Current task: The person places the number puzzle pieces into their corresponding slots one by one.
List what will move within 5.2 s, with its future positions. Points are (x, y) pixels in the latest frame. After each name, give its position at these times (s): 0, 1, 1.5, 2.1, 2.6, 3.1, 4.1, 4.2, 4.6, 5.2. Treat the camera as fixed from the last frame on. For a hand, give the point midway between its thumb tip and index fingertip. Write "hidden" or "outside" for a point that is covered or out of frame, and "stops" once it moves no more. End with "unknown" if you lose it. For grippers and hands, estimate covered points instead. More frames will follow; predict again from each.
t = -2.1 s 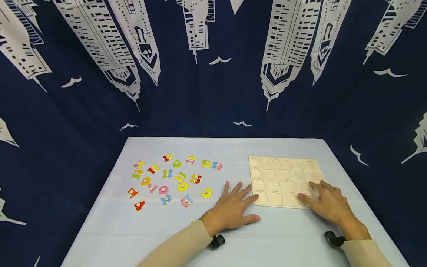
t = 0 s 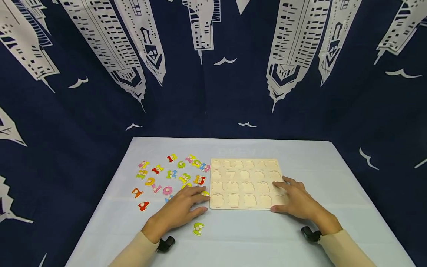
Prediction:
pink number 0 piece: (167, 191) (168, 192) (178, 188) (212, 177) (217, 165) stops
left hand: (212, 204) (174, 193) (186, 187) (219, 176) (222, 166) (223, 163) (209, 186) (203, 188) (178, 189) (148, 184)

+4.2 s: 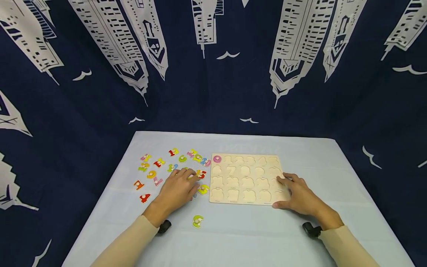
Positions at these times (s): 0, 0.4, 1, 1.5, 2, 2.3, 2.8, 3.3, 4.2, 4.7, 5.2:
orange number 1 piece: (139, 185) (139, 185) (138, 184) (137, 183) (139, 185) (141, 186) (163, 170) (192, 160) (227, 161) stops
left hand: (203, 183) (178, 183) (149, 178) (148, 183) (144, 185) (145, 184) (168, 169) (201, 161) (232, 159) (234, 159) (236, 163)

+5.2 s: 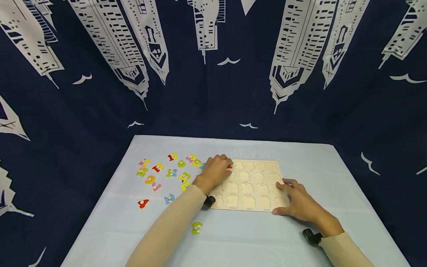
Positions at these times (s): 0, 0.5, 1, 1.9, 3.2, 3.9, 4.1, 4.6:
blue number 2 piece: (169, 199) (169, 199) (169, 199) hidden (178, 202) (178, 201) (177, 201) (184, 194)
left hand: (236, 167) (217, 175) (186, 185) (191, 209) (191, 205) (181, 199) (183, 202) (189, 193)

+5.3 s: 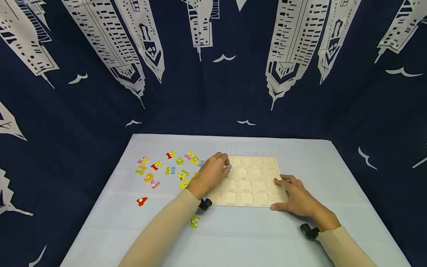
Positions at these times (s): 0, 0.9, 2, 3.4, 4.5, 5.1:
blue number 2 piece: (228, 168) (238, 164) stops
green number 3 piece: (194, 222) hidden hidden (196, 221) (209, 204) (240, 174)
left hand: (232, 166) (243, 162) (243, 161) (200, 224) (215, 202) (245, 172)

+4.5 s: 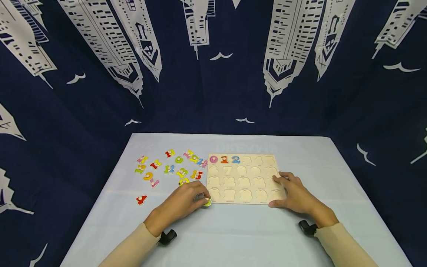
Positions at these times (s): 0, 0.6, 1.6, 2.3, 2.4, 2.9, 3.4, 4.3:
green number 3 piece: (207, 202) (238, 171) (248, 161) stops
left hand: (213, 200) (243, 170) (253, 160) (253, 160) (252, 160) (240, 161) (196, 176) (150, 200)

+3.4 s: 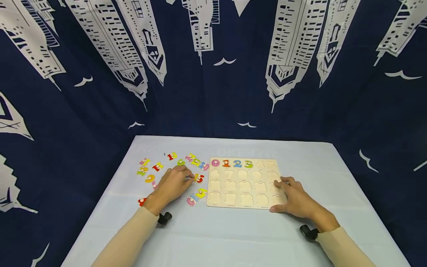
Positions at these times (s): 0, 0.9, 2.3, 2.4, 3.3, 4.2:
red number 4 piece: (141, 201) (143, 200) (175, 191) (182, 189) (227, 174) (255, 166)
left hand: (198, 179) (152, 202) (180, 193) (186, 191) (232, 174) (261, 166)

